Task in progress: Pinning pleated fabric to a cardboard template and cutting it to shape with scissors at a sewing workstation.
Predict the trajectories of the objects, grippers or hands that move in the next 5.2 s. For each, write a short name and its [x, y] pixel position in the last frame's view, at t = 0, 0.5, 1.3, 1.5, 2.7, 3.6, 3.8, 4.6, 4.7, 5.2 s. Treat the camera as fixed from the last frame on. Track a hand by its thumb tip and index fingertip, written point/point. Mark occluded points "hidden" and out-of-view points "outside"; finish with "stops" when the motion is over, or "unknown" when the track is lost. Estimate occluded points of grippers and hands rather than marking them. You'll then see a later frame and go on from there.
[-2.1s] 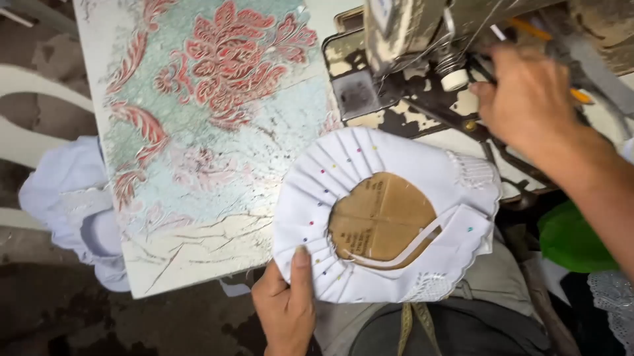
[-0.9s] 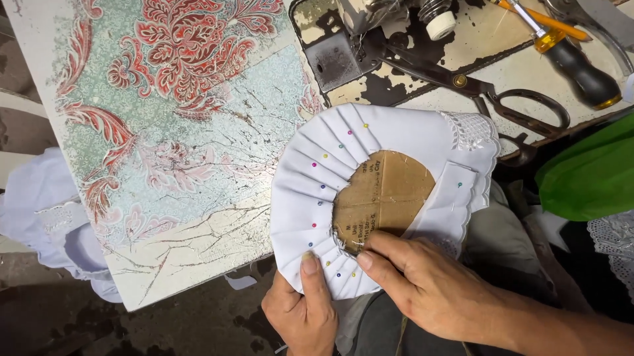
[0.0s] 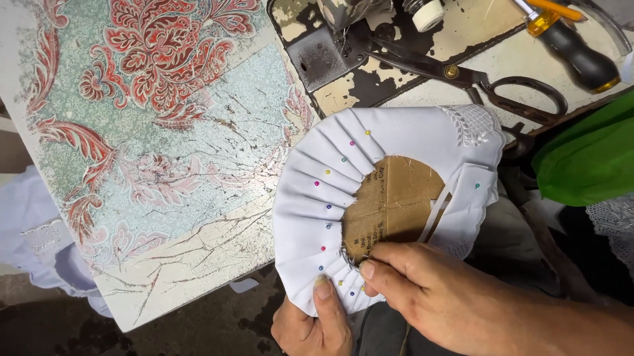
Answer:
pleated white fabric pinned to cardboard template: [388, 205] [390, 209] [390, 209] [390, 212] [394, 217] [400, 215] stops
small black thread snips: [357, 262] [354, 263] [357, 267] [359, 269] [400, 266] [369, 275] [367, 276] [376, 278] [375, 279] [369, 274]
left hand: [320, 284]/[321, 273] [322, 286]/[322, 275] [326, 294]/[340, 294] [326, 297]/[336, 286] [322, 296]/[331, 294] [330, 296]/[336, 288] [332, 298]/[340, 292] [330, 296]/[336, 291] [329, 296]/[338, 293] [334, 297]/[342, 292]
right hand: [360, 267]/[366, 294] [357, 266]/[377, 296] [361, 273]/[384, 301] [365, 274]/[382, 306] [369, 279]/[380, 278] [376, 272]/[383, 317] [373, 272]/[382, 314] [385, 275]/[390, 320] [382, 280]/[391, 320] [375, 280]/[400, 313]

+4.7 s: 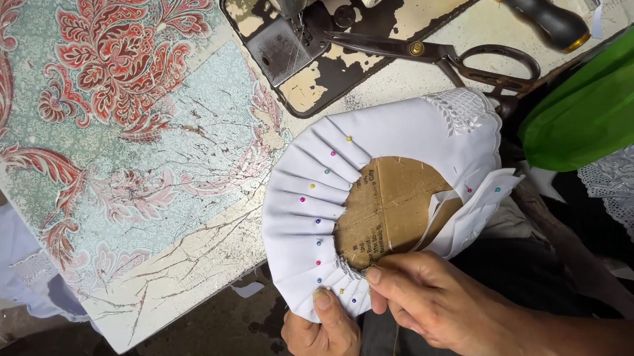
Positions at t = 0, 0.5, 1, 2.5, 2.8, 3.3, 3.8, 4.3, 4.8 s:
pleated white fabric pinned to cardboard template: [383, 206] [383, 204] [388, 204] [388, 204] [388, 204] [363, 218] [347, 244] [338, 270] [355, 290]
small black thread snips: [360, 272] [354, 268] [356, 269] [356, 265] [356, 264] [383, 258] [290, 266] [266, 268] hidden
left hand: [318, 294]/[329, 290] [322, 295]/[332, 288] [327, 296]/[339, 292] [331, 296]/[342, 287] [330, 295]/[344, 289] [283, 293]/[293, 313] [253, 274]/[257, 309] [238, 252]/[230, 289] [258, 255]/[241, 294]
right hand: [367, 272]/[380, 312] [360, 273]/[389, 304] [362, 272]/[385, 305] [363, 271]/[386, 301] [362, 267]/[383, 303] [376, 280]/[387, 268] [304, 252]/[316, 246] [269, 265]/[301, 246] [302, 262]/[334, 242]

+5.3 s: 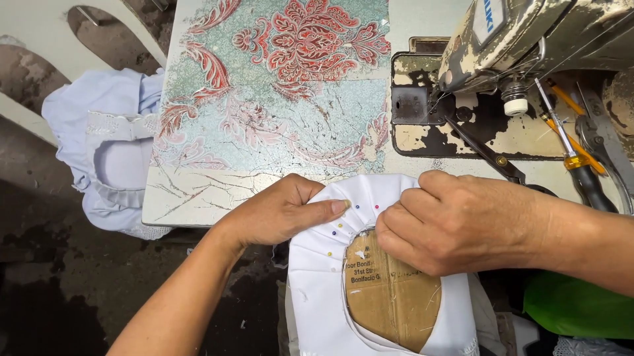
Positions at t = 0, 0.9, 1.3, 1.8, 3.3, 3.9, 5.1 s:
pleated white fabric pinned to cardboard template: [386, 275] [388, 279] [372, 269] [372, 221] [357, 189] [341, 184] [331, 173]
small black thread snips: hidden [371, 240] [417, 236] hidden [447, 202] [530, 148] [501, 129]
narrow white fabric strip: hidden hidden hidden hidden [381, 282] [371, 270] hidden
left hand: [344, 209]/[315, 228] [351, 218]/[322, 235] [328, 206]/[299, 226] [290, 192]/[253, 200] [327, 215]/[325, 199] [314, 198]/[311, 188] [325, 237]/[320, 205]
right hand: [384, 224]/[411, 227] [386, 224]/[406, 224] [414, 254]/[437, 230] [452, 219]/[492, 241] [424, 196]/[437, 182] [514, 148]/[546, 124] [384, 255]/[367, 230]

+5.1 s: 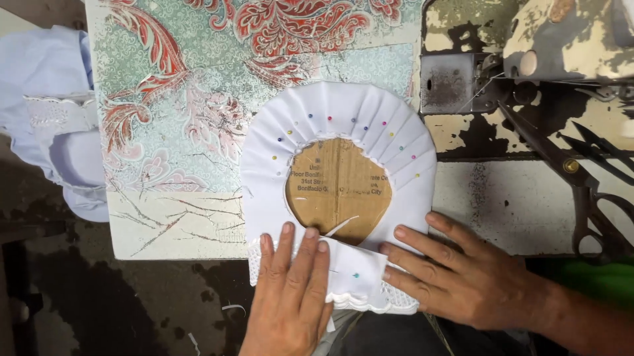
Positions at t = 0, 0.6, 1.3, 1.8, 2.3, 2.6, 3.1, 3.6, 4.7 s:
narrow white fabric strip: hidden hidden hidden [318, 311] [304, 307] [300, 295] [304, 300] [306, 306] [193, 328]
left hand: [335, 294]/[326, 250] [341, 277]/[334, 242] [341, 279]/[333, 243] [259, 190]/[277, 187] [270, 166]/[282, 167] [275, 155]/[288, 164] [268, 192]/[247, 176] [266, 255]/[230, 233] [207, 333]/[189, 320]
right hand: [407, 301]/[387, 273] [370, 254]/[397, 254] [378, 251]/[406, 256] [382, 251]/[405, 255] [379, 266]/[405, 277] [373, 259]/[399, 270] [374, 253]/[399, 268] [375, 254]/[399, 268] [353, 257]/[375, 285]

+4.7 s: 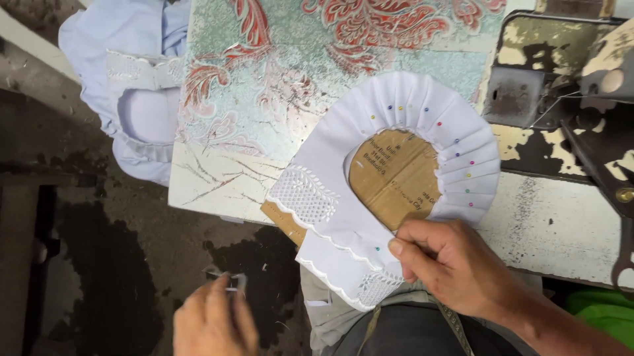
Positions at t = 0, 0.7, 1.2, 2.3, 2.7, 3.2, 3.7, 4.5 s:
narrow white fabric strip: [230, 282] hidden hidden hidden hidden [271, 244] stops
left hand: [240, 290]/[225, 275] [369, 261]/[377, 230] [372, 241]/[373, 235] [370, 246]/[372, 241] [369, 247]/[371, 241] [367, 241]/[373, 239] [368, 243]/[376, 238] [366, 248]/[375, 239]
right hand: [393, 244]/[410, 274] [389, 245]/[421, 261] [408, 214]/[406, 217] [377, 178]/[363, 153] [405, 131]/[401, 103] [384, 124]/[389, 89] [381, 129]/[389, 91] [394, 117]/[395, 87]

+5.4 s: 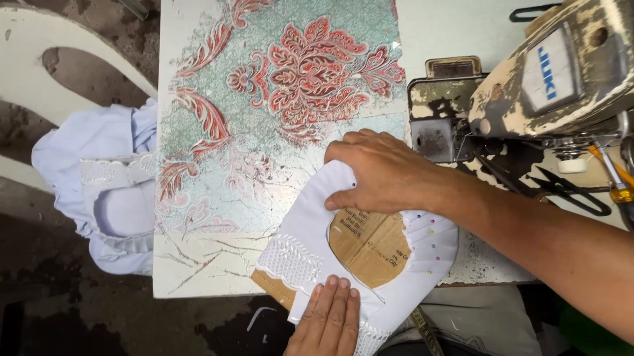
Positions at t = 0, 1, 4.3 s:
large dark tailor's scissors: [510, 183] [510, 183] outside
left hand: [352, 302]/[357, 291] [348, 328]/[355, 300] [348, 327]/[355, 301]
right hand: [328, 211]/[330, 168] [383, 332]/[402, 351] outside

